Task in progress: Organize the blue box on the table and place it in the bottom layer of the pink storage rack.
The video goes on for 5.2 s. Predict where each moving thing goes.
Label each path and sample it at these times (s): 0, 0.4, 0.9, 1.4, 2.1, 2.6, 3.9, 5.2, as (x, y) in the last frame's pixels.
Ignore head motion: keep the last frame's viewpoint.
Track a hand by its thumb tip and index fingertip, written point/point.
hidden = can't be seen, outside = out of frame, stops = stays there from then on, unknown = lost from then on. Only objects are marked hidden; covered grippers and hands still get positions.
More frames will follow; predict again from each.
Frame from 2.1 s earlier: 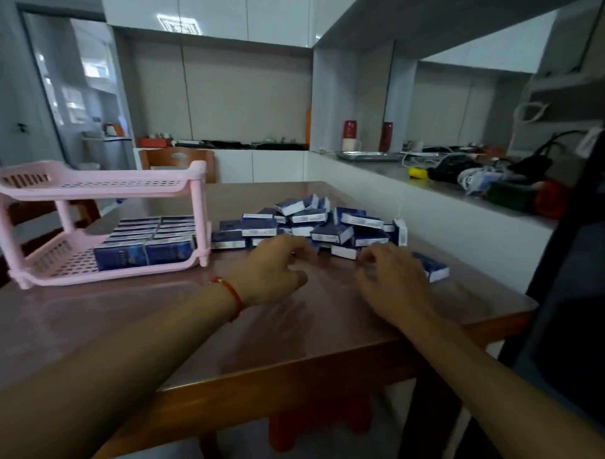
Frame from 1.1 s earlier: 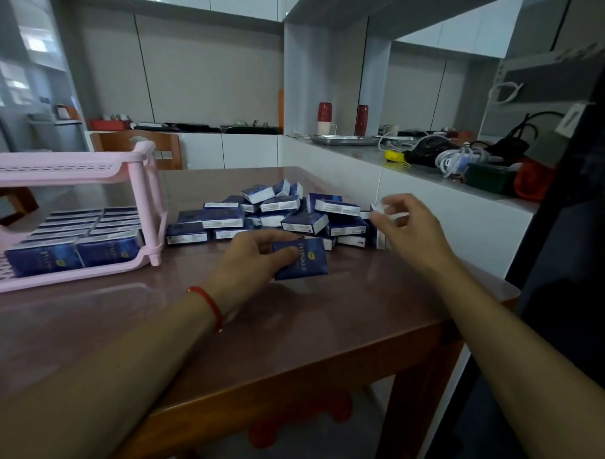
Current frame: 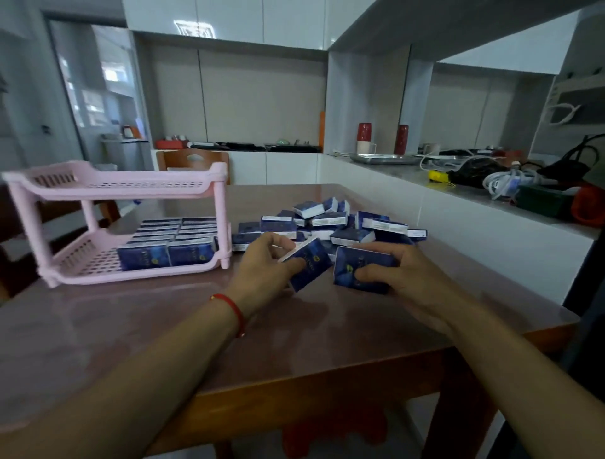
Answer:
blue box: (306, 263) (200, 260) (139, 285) (147, 275) (80, 231) (81, 224) (110, 226) (116, 228)
blue box: (363, 269) (221, 279) (170, 282) (153, 290) (75, 254) (75, 244) (106, 238) (113, 240)
left hand: (299, 262)/(293, 250) (194, 262)/(205, 252) (162, 307)/(171, 261) (158, 303)/(158, 256) (37, 249)/outside (15, 231)/(34, 222) (103, 239)/(105, 222) (80, 246)/(93, 237)
right hand: (354, 277)/(347, 250) (229, 286)/(229, 251) (171, 282)/(166, 255) (159, 304)/(166, 266) (87, 256)/(106, 228) (89, 244)/(111, 226) (102, 241)/(131, 207) (120, 240)/(141, 222)

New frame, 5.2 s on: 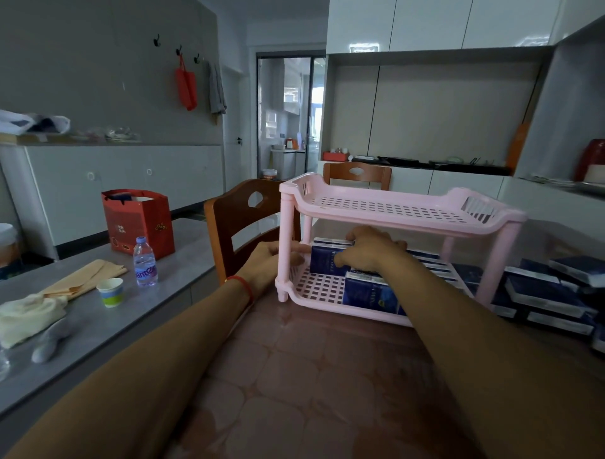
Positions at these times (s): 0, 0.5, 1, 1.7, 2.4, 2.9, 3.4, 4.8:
blue box: outside outside outside (590, 367) (590, 365) (546, 357) (583, 351) (336, 237)
blue box: outside outside outside outside outside outside outside (325, 258)
left hand: (298, 259)/(308, 251) (274, 248)/(281, 250) (405, 329)/(428, 334) (584, 384)/(589, 352) (582, 369)/(564, 347) (553, 378)/(581, 345) (598, 400)/(585, 339) (309, 295)/(284, 251)
right hand: (334, 260)/(349, 242) (362, 307)/(349, 286) outside outside outside outside outside (332, 258)/(343, 250)

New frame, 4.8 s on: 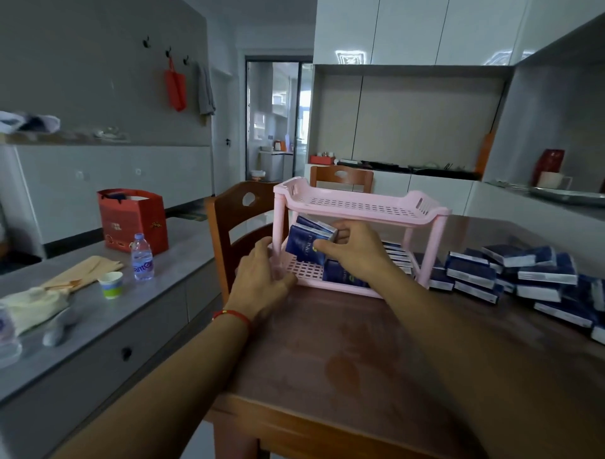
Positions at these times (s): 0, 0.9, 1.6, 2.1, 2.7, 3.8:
blue box: (318, 228) (312, 246) stops
blue box: (308, 243) (308, 260) (305, 259) (307, 254) stops
blue box: hidden hidden hidden hidden outside (570, 329)
left hand: (296, 273)/(276, 239) (295, 274)/(276, 240) (296, 274)/(276, 241) (287, 268)/(265, 240) (430, 345)/(440, 326) (552, 332)/(544, 316)
right hand: (314, 244)/(323, 237) (301, 255)/(317, 231) (312, 264)/(321, 242) (316, 276)/(313, 259) (601, 340)/(591, 333) outside

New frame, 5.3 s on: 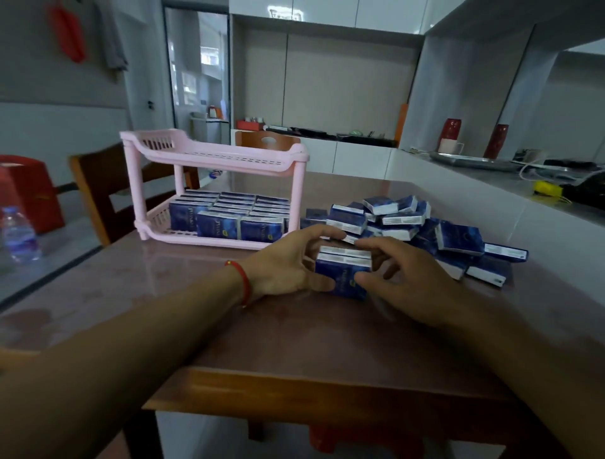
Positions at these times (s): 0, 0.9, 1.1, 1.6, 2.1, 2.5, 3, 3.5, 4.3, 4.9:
blue box: (345, 254) (185, 186) (181, 181) (179, 209) stops
blue box: (341, 274) (169, 205) (169, 199) (179, 222) stops
left hand: (330, 286)/(343, 239) (143, 219)/(115, 199) (144, 218)/(119, 198) (149, 223)/(125, 200) (191, 243)/(194, 204) (192, 246)/(192, 200) (192, 259)/(206, 234) (244, 219)/(242, 201) (249, 221)/(246, 204) (249, 222)/(245, 206)
right hand: (355, 272)/(353, 238) (178, 201)/(195, 185) (178, 196)/(188, 183) (183, 219)/(196, 205) (227, 229)/(217, 213) (231, 225)/(218, 210) (351, 248)/(339, 250) (315, 221)/(296, 210) (312, 200)/(281, 215) (309, 192)/(284, 195)

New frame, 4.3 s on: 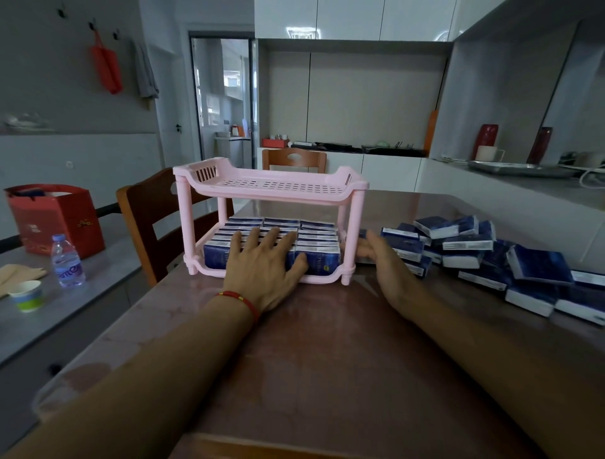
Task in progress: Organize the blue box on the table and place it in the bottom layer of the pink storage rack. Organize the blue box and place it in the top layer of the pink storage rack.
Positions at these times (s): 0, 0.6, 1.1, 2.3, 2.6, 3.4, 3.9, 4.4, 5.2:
blue box: (404, 248) (404, 248) (404, 248) (385, 280) (376, 271) (382, 271) (375, 275) (393, 264) (319, 163)
blue box: (416, 267) (416, 267) (416, 267) (416, 267) (410, 269) (409, 278) (395, 288) (411, 276) (330, 171)
left hand: (303, 254)/(294, 233) (302, 255)/(293, 235) (303, 259)/(293, 238) (390, 280)/(381, 279) (379, 274)/(371, 265) (403, 290)/(397, 256) (393, 313)/(389, 266) (385, 298)/(378, 263) (325, 253)/(314, 228)
right hand: (368, 228)/(336, 245) (364, 220)/(336, 222) (359, 231)/(343, 231) (431, 263)/(421, 242) (419, 275)/(408, 257) (420, 276)/(406, 257) (402, 282)/(396, 252) (423, 266)/(412, 243) (325, 156)/(325, 146)

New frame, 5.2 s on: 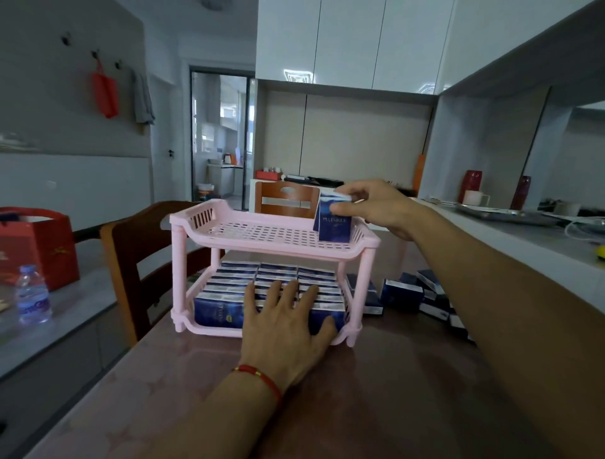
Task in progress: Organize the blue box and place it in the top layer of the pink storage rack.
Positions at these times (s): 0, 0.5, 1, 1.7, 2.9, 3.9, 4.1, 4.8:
blue box: (472, 299) (472, 299) (472, 299) (472, 299) (409, 327) (395, 318) (388, 320) (393, 313)
blue box: hidden hidden hidden (472, 320) (473, 320) (494, 308) (454, 326) (442, 346)
left hand: (332, 315)/(317, 281) (333, 314)/(315, 282) (332, 315)/(315, 281) (347, 334)/(344, 329) (437, 365)/(429, 309) (419, 327)/(407, 330) (416, 328)/(403, 329) (441, 354)/(419, 323)
right hand: (331, 206)/(330, 195) (323, 214)/(319, 197) (326, 219)/(319, 198) (492, 286)/(486, 276) (476, 338)/(463, 303) (489, 323)/(497, 294) (461, 341)/(453, 319) (479, 342)/(456, 310)

